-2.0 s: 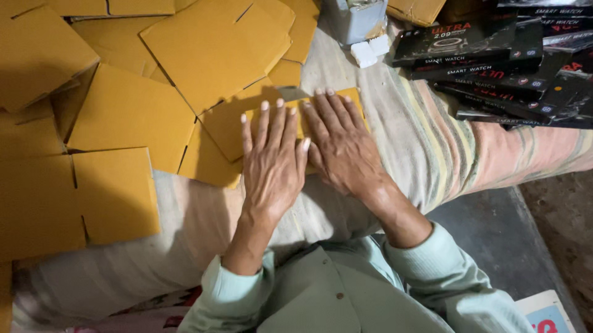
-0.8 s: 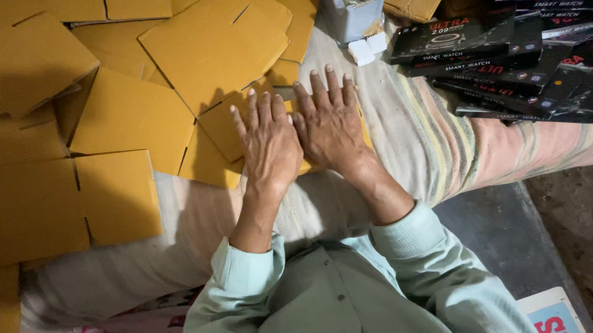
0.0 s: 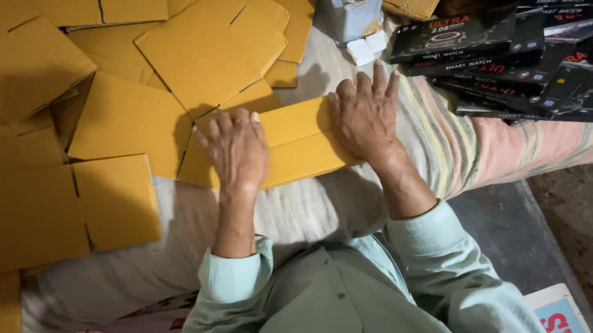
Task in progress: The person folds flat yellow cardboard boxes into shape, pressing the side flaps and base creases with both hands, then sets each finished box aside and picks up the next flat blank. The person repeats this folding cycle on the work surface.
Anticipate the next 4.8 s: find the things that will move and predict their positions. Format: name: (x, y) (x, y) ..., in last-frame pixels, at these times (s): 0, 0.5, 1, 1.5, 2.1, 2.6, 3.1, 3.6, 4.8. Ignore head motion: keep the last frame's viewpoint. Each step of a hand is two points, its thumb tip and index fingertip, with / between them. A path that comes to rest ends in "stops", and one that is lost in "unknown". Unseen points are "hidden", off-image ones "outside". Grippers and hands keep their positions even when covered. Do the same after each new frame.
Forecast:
left hand: (257, 115)/(244, 118) (264, 111)/(250, 111) (266, 116)/(254, 114) (255, 130)/(227, 102) (278, 131)/(254, 102) (278, 135)/(252, 108) (274, 131)/(252, 107) (283, 131)/(256, 103) (321, 125)/(304, 91)
right hand: (330, 96)/(344, 88) (321, 94)/(337, 85) (320, 96)/(335, 87) (327, 108)/(341, 72) (324, 113)/(335, 76) (302, 126)/(310, 90) (282, 135)/(291, 96) (331, 113)/(344, 75) (325, 116)/(336, 80)

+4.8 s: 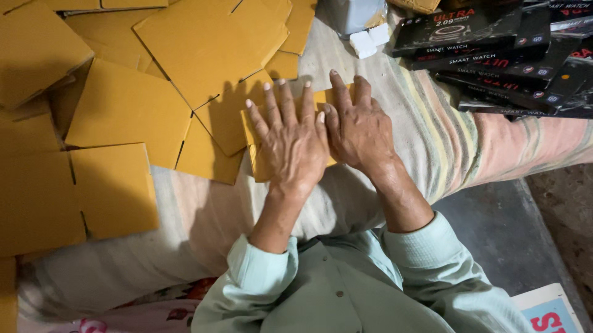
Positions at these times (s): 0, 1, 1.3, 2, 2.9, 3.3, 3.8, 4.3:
yellow cardboard box: (306, 131) (301, 138) (298, 146) (299, 131) (297, 127) (291, 125) (302, 144) (301, 148)
left hand: (322, 118)/(305, 83) (275, 140)/(236, 126) (265, 156)/(263, 147) (295, 215)/(242, 152) (280, 155)/(252, 98) (293, 157)/(250, 88) (305, 177)/(265, 111) (299, 180)/(277, 150)
right hand: (326, 109)/(338, 72) (325, 115)/(363, 71) (335, 135)/(355, 115) (351, 146)/(358, 117) (347, 128)/(340, 94) (320, 159)/(318, 138) (328, 179)/(327, 161) (336, 170)/(334, 115)

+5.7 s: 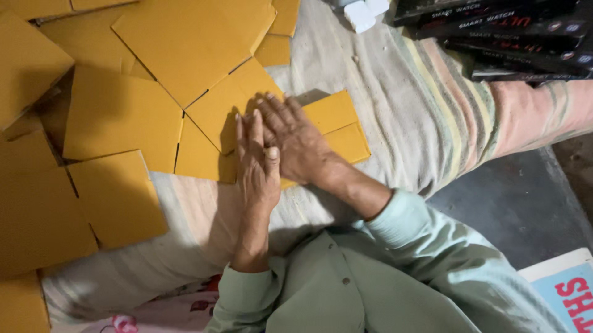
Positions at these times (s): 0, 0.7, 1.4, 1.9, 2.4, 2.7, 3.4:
left hand: (273, 147)/(253, 111) (268, 143)/(248, 115) (296, 136)/(269, 115) (319, 99)/(307, 110) (314, 103)/(300, 108) (320, 107)/(307, 110) (334, 107)/(320, 105)
right hand: (261, 152)/(251, 109) (258, 146)/(265, 125) (308, 101)/(319, 95) (328, 94)/(335, 86) stops

